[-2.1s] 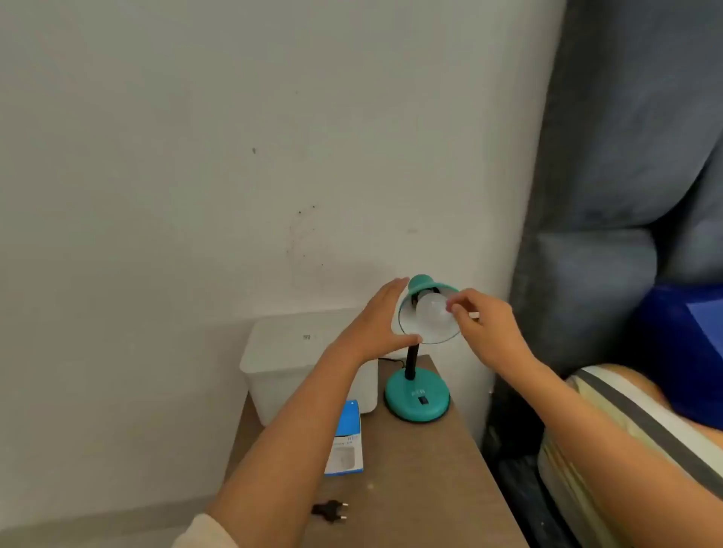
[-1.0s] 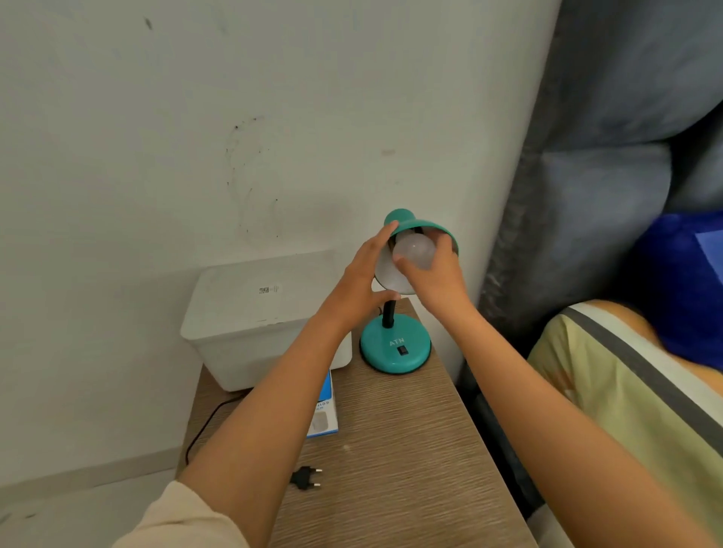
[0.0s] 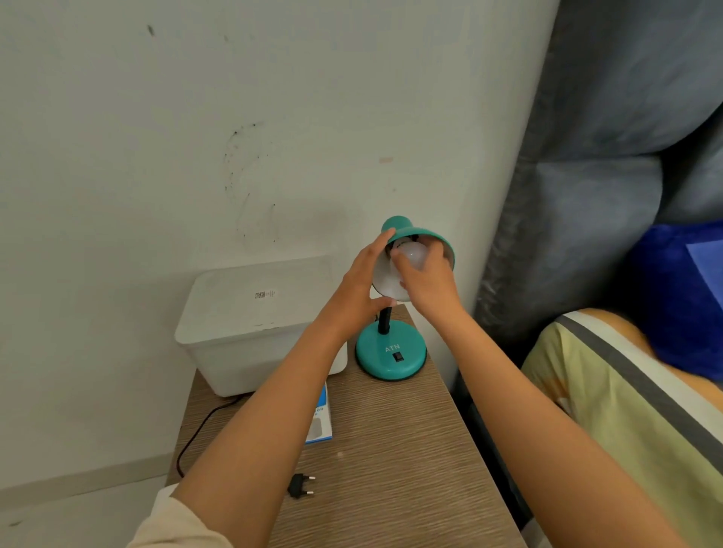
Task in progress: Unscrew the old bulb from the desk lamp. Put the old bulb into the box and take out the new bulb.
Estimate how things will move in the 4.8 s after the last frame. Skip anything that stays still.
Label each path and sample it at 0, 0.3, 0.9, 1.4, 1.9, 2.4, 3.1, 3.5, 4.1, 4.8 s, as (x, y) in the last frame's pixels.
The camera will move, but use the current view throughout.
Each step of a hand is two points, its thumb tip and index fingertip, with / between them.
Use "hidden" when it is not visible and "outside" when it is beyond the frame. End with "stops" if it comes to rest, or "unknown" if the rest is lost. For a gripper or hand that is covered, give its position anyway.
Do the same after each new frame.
white light bulb: (411, 256) (411, 256) (408, 256) (410, 254) (409, 264) (428, 292) (367, 403) (373, 394) stops
blue and white bulb carton: (321, 416) (321, 416) (321, 416) (321, 416) (321, 416) (321, 416) (302, 407) (303, 403) (302, 416) (305, 423)
left hand: (398, 300)/(390, 231) (395, 299)/(389, 230) (398, 300)/(388, 232) (397, 300)/(388, 230) (398, 299)/(388, 230) (399, 304)/(376, 234) (328, 416)/(297, 373) (328, 413)/(292, 367) (330, 425)/(282, 374) (335, 429)/(277, 369)
right hand: (392, 249)/(417, 233) (391, 246)/(419, 235) (390, 260)/(419, 234) (394, 247)/(422, 237) (394, 275)/(416, 238) (405, 301)/(428, 264) (352, 413)/(369, 384) (336, 384)/(348, 354) (296, 412)/(288, 381) (314, 368)/(315, 363)

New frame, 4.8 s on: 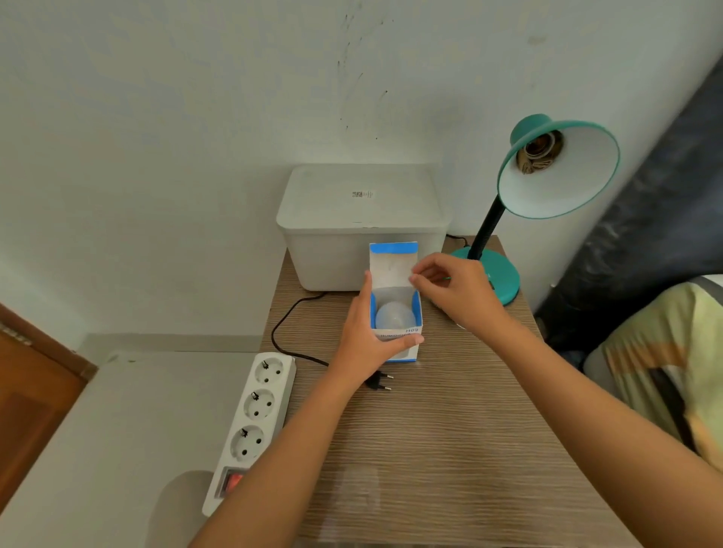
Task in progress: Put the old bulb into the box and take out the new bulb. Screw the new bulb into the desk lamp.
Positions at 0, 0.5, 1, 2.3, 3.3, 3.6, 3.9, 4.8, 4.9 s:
white light bulb: (394, 316) (395, 307) (406, 311) (453, 310) (522, 264) (580, 186) (562, 168) (554, 166) (551, 167)
blue and white bulb carton: (395, 324) (395, 328) (396, 329) (407, 337) (411, 331) stops
left hand: (424, 337)/(369, 271) (424, 335)/(369, 268) (422, 339)/(371, 272) (431, 356)/(397, 293) (435, 303)/(401, 246) (544, 223)/(533, 129) (531, 214)/(553, 120) (523, 217)/(538, 129) (524, 217)/(539, 128)
right hand: (412, 274)/(412, 270) (383, 309)/(370, 293) (388, 316)/(383, 293) (427, 310)/(447, 291) (497, 256)/(516, 240) (558, 190)/(586, 157) (543, 165)/(577, 137) (558, 147)/(564, 156) (543, 156)/(551, 162)

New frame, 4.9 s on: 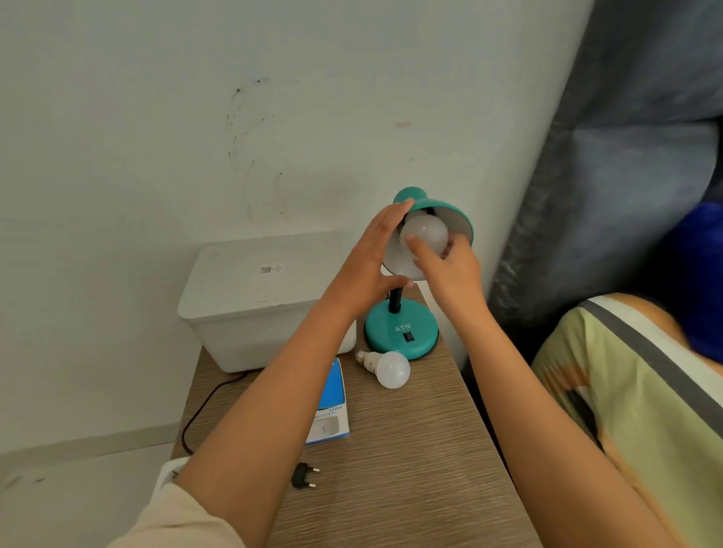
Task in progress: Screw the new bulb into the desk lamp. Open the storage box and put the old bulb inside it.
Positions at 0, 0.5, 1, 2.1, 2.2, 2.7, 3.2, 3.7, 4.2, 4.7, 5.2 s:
white storage box lid: (268, 271) (268, 271) (268, 271) (268, 271) (268, 271) (268, 271) (268, 271) (268, 271) (269, 271) (269, 266) (264, 249)
left hand: (414, 279)/(406, 204) (415, 279)/(406, 204) (416, 277)/(406, 205) (413, 280)/(405, 206) (412, 280)/(404, 206) (415, 280)/(406, 204) (405, 285)/(404, 198) (279, 310)/(238, 268) (232, 314)/(201, 287) (225, 300)/(189, 273) (210, 276)/(187, 253)
right hand: (414, 229)/(427, 229) (419, 225)/(428, 234) (416, 232)/(433, 233) (410, 233)/(434, 224) (405, 238)/(435, 216) (409, 229)/(439, 216) (416, 239)/(434, 221) (347, 331)/(370, 301) (297, 307)/(336, 270) (302, 289)/(343, 246) (290, 261)/(337, 220)

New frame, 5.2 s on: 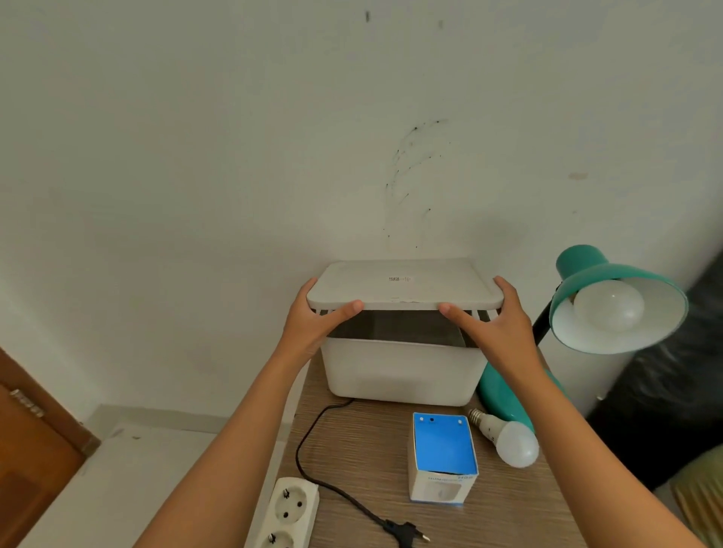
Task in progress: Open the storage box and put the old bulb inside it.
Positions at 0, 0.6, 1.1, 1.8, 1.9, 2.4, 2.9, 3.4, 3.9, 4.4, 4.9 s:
white light bulb: (509, 441) (509, 441) (509, 441) (509, 441) (509, 441) (509, 441) (499, 435) (508, 369) (419, 300) (419, 297) (424, 310)
white storage box lid: (403, 282) (405, 323) outside outside outside stops
left hand: (357, 302)/(336, 275) (346, 395)/(303, 331) outside outside outside outside/(349, 482) (379, 338)/(311, 306) (379, 337)/(317, 305) (377, 337)/(320, 300) (376, 336)/(320, 300) (390, 489)/(346, 440)
right hand: (444, 304)/(493, 268) (485, 407)/(542, 330) outside outside outside outside/(572, 533) (497, 449)/(513, 416) (499, 397)/(526, 354) (419, 306)/(424, 277) (423, 300)/(430, 275) (543, 501)/(555, 462)

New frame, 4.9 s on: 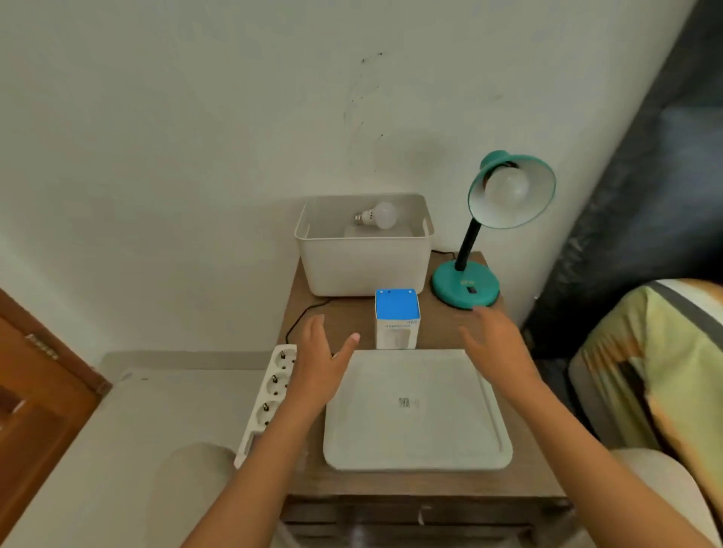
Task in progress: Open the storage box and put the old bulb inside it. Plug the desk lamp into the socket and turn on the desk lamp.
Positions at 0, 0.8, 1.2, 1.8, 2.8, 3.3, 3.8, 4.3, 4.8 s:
white storage box lid: (413, 407) (411, 398) (382, 286) (367, 229) (365, 210) (364, 216) stops
left hand: (355, 327)/(323, 307) (370, 416)/(324, 380) (334, 296)/(303, 273) (317, 224)/(312, 220) (316, 205)/(305, 200) (317, 210)/(299, 201) (316, 212)/(313, 214) (303, 258)/(282, 242) (298, 385)/(277, 364)
right hand: (460, 324)/(471, 304) (476, 421)/(502, 390) (443, 292)/(459, 273) (413, 225)/(422, 227) (410, 209)/(424, 211) (404, 210)/(427, 200) (406, 213)/(424, 205) (372, 259)/(372, 244) (361, 363)/(358, 355)

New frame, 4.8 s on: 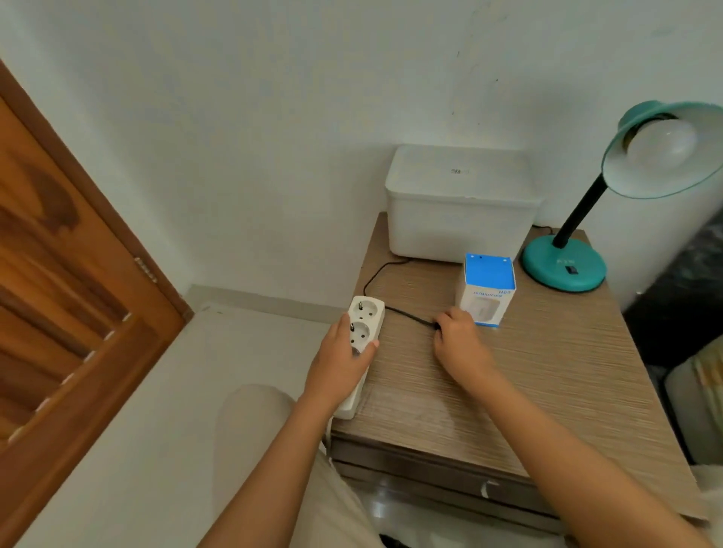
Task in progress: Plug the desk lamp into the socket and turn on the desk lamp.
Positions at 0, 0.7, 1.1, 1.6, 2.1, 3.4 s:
black plug with cord: (437, 327) (364, 306) stops
left hand: (377, 336)/(356, 313) (374, 336)/(357, 315) (374, 336)/(356, 310) (368, 315)/(337, 290) (580, 232)/(558, 205) (593, 282)/(531, 239)
right hand: (440, 327)/(435, 319) (365, 297)/(369, 291) (359, 308)/(361, 304) (388, 271)/(383, 270) (606, 245)/(602, 238) (570, 260)/(581, 244)

